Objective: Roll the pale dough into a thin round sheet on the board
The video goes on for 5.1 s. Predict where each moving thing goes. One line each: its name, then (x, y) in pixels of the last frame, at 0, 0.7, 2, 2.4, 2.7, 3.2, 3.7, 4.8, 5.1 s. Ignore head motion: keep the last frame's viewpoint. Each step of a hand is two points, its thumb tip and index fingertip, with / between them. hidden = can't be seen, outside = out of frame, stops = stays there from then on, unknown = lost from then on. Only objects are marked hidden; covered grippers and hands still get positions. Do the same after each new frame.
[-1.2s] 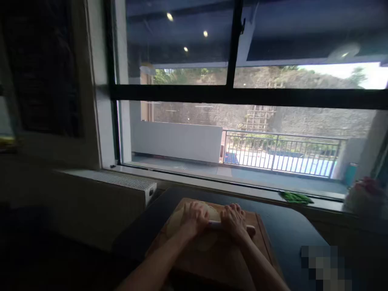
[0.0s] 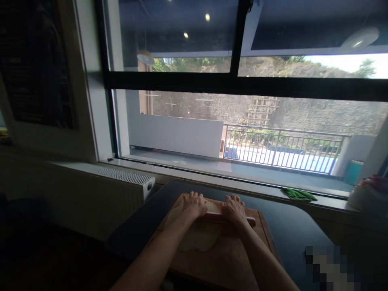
wooden rolling pin with red label: (220, 217) (222, 233) (228, 234) (224, 237) (223, 223) (226, 236) (222, 218) (222, 217) (222, 229)
pale dough sheet: (196, 226) (196, 226) (201, 220) (203, 220) (202, 227) stops
left hand: (207, 201)/(203, 201) (209, 228)/(209, 214) (198, 195)/(194, 197) (215, 200)/(215, 195) (214, 209)/(212, 207) (209, 229)/(208, 224) (207, 195)/(203, 198) (206, 199)/(203, 199) (208, 216)/(205, 213)
right hand: (225, 202)/(226, 200) (226, 226)/(226, 220) (235, 222)/(238, 234) (232, 222)/(236, 233) (227, 208)/(226, 207) (229, 229)/(227, 221) (223, 198)/(225, 199) (223, 201)/(224, 199) (224, 216)/(224, 213)

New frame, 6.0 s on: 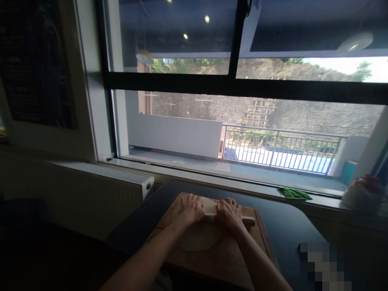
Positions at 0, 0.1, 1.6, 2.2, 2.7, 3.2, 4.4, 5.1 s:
wooden rolling pin with red label: (218, 217) (220, 225) (219, 218) (220, 226) (218, 213) (221, 222) (222, 231) (213, 221)
left hand: (204, 205)/(202, 199) (205, 213)/(203, 206) (205, 205)/(202, 197) (205, 216)/(203, 210) (205, 200)/(203, 196) (187, 196)/(179, 200) (202, 200)/(199, 200) (203, 203)/(203, 198)
right hand: (220, 205)/(221, 206) (221, 213)/(221, 214) (219, 206)/(220, 208) (221, 217)/(221, 214) (216, 199)/(218, 199) (232, 209)/(234, 218) (232, 214)/(235, 225) (219, 205)/(220, 210)

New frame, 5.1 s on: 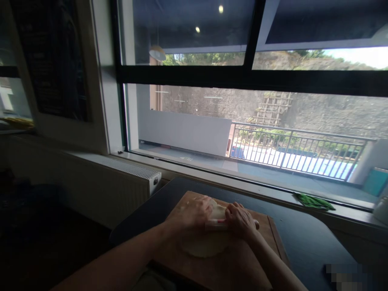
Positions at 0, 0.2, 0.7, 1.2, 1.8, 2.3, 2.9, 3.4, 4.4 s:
wooden rolling pin with red label: (221, 224) (221, 219) (225, 236) (223, 226) (221, 219) (222, 234) (221, 214) (220, 238) (222, 241)
left hand: (211, 204)/(211, 198) (211, 208)/(209, 202) (211, 225)/(209, 213) (211, 206)/(206, 197) (210, 201)/(204, 195) (206, 221)/(207, 209) (209, 196)/(205, 188) (206, 224)/(206, 210) (205, 228)/(206, 214)
right hand: (229, 207)/(229, 212) (227, 205)/(227, 202) (228, 234)/(230, 221) (227, 217)/(227, 210) (224, 208)/(225, 206) (227, 230)/(228, 219) (225, 202)/(226, 202) (226, 235)/(230, 221) (226, 240)/(228, 222)

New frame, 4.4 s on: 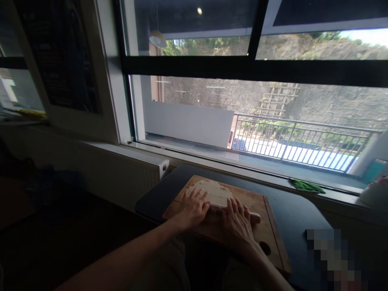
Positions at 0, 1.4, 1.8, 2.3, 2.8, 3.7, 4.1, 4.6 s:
wooden rolling pin with red label: (222, 210) (220, 193) (220, 195) (220, 198) (220, 193) (217, 211) (214, 220) (215, 191)
left hand: (209, 201)/(209, 191) (211, 175)/(206, 172) (211, 181)/(206, 176) (210, 187)/(206, 180) (208, 180)/(205, 175) (204, 177)/(200, 181) (218, 178)/(217, 175) (211, 183)/(208, 183)
right hand: (226, 209)/(228, 197) (229, 178)/(231, 177) (229, 182)/(233, 180) (231, 188)/(233, 185) (227, 181)/(230, 178) (237, 200)/(237, 208) (235, 200)/(236, 211) (226, 179)/(226, 184)

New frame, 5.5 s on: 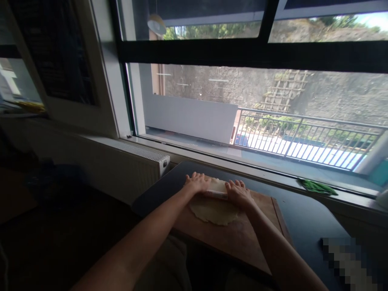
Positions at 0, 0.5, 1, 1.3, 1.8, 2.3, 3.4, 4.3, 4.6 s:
wooden rolling pin with red label: (217, 194) (220, 206) (219, 193) (219, 197) (218, 203) (219, 192) (217, 197) (217, 194) (216, 200)
left hand: (211, 179)/(205, 176) (209, 196)/(205, 186) (210, 176)/(204, 171) (209, 183)/(206, 176) (208, 190)/(205, 182) (210, 178)/(205, 172) (219, 183)/(215, 175) unknown
right hand: (227, 184)/(229, 183) (227, 207)/(230, 197) (226, 181)/(227, 181) (226, 189)/(227, 188) (224, 199)/(227, 192) (225, 184)/(226, 181) (236, 186)/(236, 183) (233, 185)/(234, 185) (233, 195)/(233, 192)

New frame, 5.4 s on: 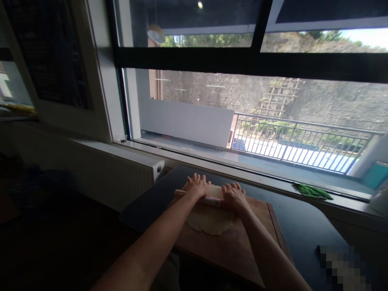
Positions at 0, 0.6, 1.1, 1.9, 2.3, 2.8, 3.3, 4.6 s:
wooden rolling pin with red label: (209, 200) (207, 224) (207, 195) (224, 209) (221, 212) (229, 207) (216, 196) (214, 201)
left hand: (211, 182)/(205, 178) (207, 218)/(206, 201) (209, 171)/(209, 170) (199, 186)/(187, 188) (203, 182)/(197, 185) (216, 178)/(216, 176) (210, 183)/(206, 180) (207, 192)/(204, 189)
right hand: (225, 187)/(226, 189) (224, 225)/(227, 210) (226, 178)/(226, 181) (247, 199)/(246, 204) (248, 198)/(247, 208) (252, 197)/(251, 207) (229, 188)/(230, 185) (226, 197)/(224, 193)

